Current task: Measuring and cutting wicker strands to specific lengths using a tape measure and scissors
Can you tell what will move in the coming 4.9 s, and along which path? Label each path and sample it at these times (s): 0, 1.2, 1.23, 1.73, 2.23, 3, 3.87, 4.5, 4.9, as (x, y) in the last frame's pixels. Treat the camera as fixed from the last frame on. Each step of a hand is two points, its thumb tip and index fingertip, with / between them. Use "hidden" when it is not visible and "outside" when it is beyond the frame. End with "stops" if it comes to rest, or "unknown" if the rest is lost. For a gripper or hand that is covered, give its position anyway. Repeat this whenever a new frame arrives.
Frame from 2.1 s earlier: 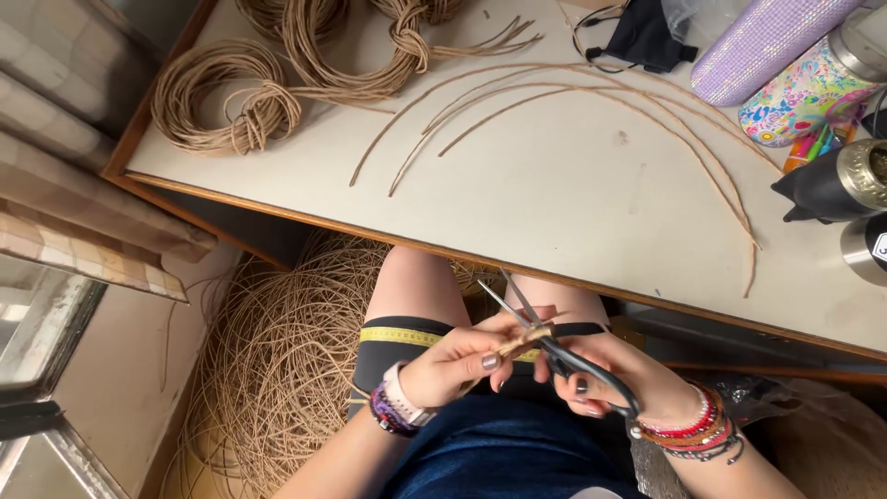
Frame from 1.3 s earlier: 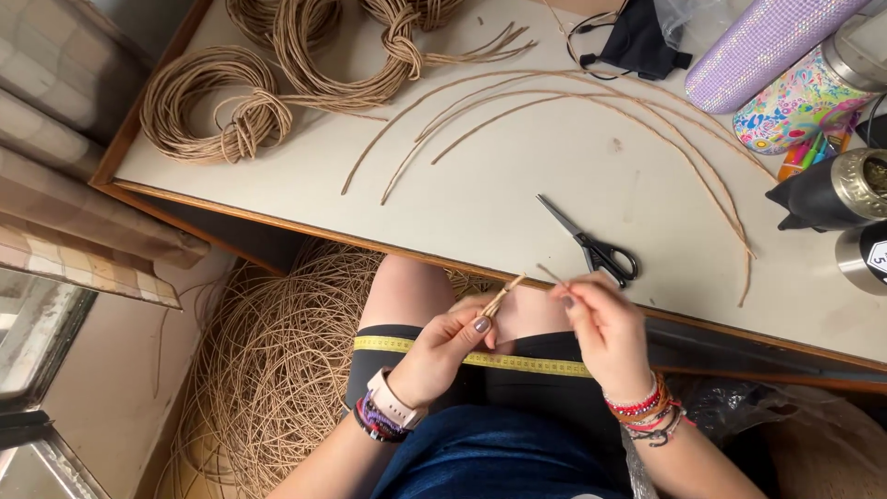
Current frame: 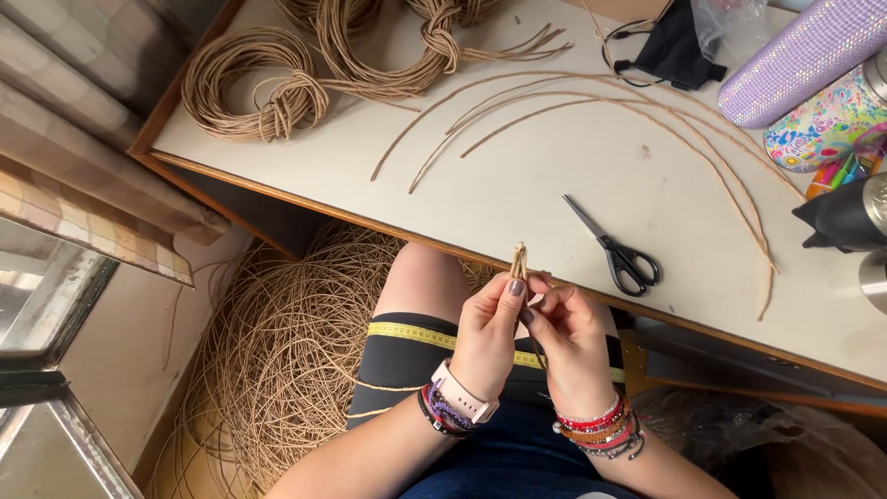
bundle of wicker strands: (518, 272) (560, 353) (561, 347) (560, 393) (507, 336) (564, 379) (562, 318) (562, 323) (553, 357)
left hand: (519, 284)/(543, 290) (512, 355)/(520, 353) (497, 348)/(508, 343) (582, 410)/(558, 357) (479, 343)/(467, 300) (585, 398)/(556, 362) (430, 312)/(434, 312) (450, 317)/(454, 317) (563, 369)/(549, 330)
right hand: (527, 312)/(546, 314) (606, 374)/(620, 384) (622, 374)/(633, 381) (583, 390)/(602, 402) (653, 380)/(669, 393) (589, 381)/(611, 382) (719, 356)/(753, 375) (698, 370)/(726, 384) (569, 353)/(588, 362)

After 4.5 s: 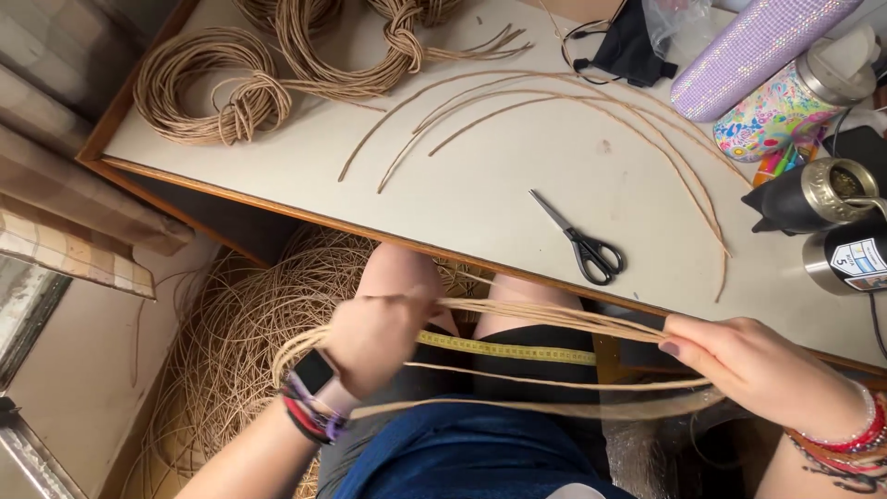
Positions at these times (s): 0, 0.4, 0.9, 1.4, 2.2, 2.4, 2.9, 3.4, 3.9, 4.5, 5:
bundle of wicker strands: (534, 312) (528, 346) (517, 323) (536, 309) (516, 333) (536, 351) (414, 366) (376, 365) (373, 366) (433, 341) (482, 286)
left hand: (425, 312)/(429, 312) (537, 357)/(523, 320) (432, 328)/(434, 317) (399, 298)/(380, 302) (462, 346)/(479, 316) (537, 347)/(513, 343) (547, 363)/(526, 339) (539, 364)/(521, 321) (539, 368)/(522, 319) (556, 368)/(539, 344) (478, 300)/(470, 319)
right hand: (662, 349)/(689, 360) (542, 341)/(560, 348) (620, 346)/(638, 357) (706, 344)/(702, 349) (607, 349)/(609, 351) (578, 356)/(600, 360) (558, 354)/(573, 354) (549, 347)/(558, 350) (545, 348)/(552, 355) (561, 347)/(576, 356) (595, 266)/(602, 249)

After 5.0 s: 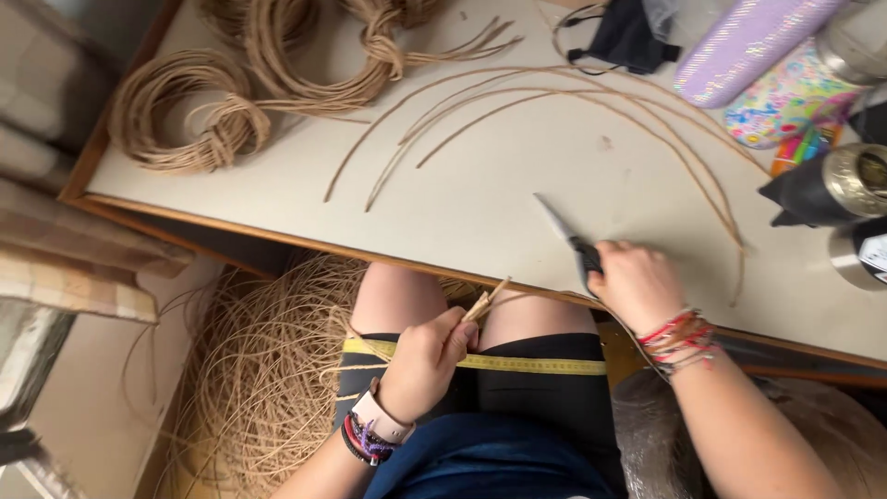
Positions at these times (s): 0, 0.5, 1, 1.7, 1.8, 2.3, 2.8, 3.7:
black-handled scissors: (579, 247) (546, 362) (543, 355) (582, 215) stops
bundle of wicker strands: (475, 309) (469, 324) (486, 336) (439, 328) (412, 314) (243, 300) hidden hidden
single wicker strand: (626, 333) (580, 301) (541, 329) (501, 328) (483, 316) (437, 339) (398, 338) hidden
left hand: (471, 324)/(464, 344) (463, 335)/(459, 343) (473, 360)/(471, 392) (432, 337)/(435, 368) (407, 325)/(412, 341) (360, 342)/(351, 297) (414, 366)/(406, 358) (439, 406)/(439, 397)
right hand: (599, 272)/(606, 253) (540, 393)/(529, 380) (552, 391)/(537, 389) (512, 340)/(500, 346) (500, 338)/(492, 355) (460, 351)/(457, 369) (423, 347)/(416, 356) (510, 410)/(504, 415)

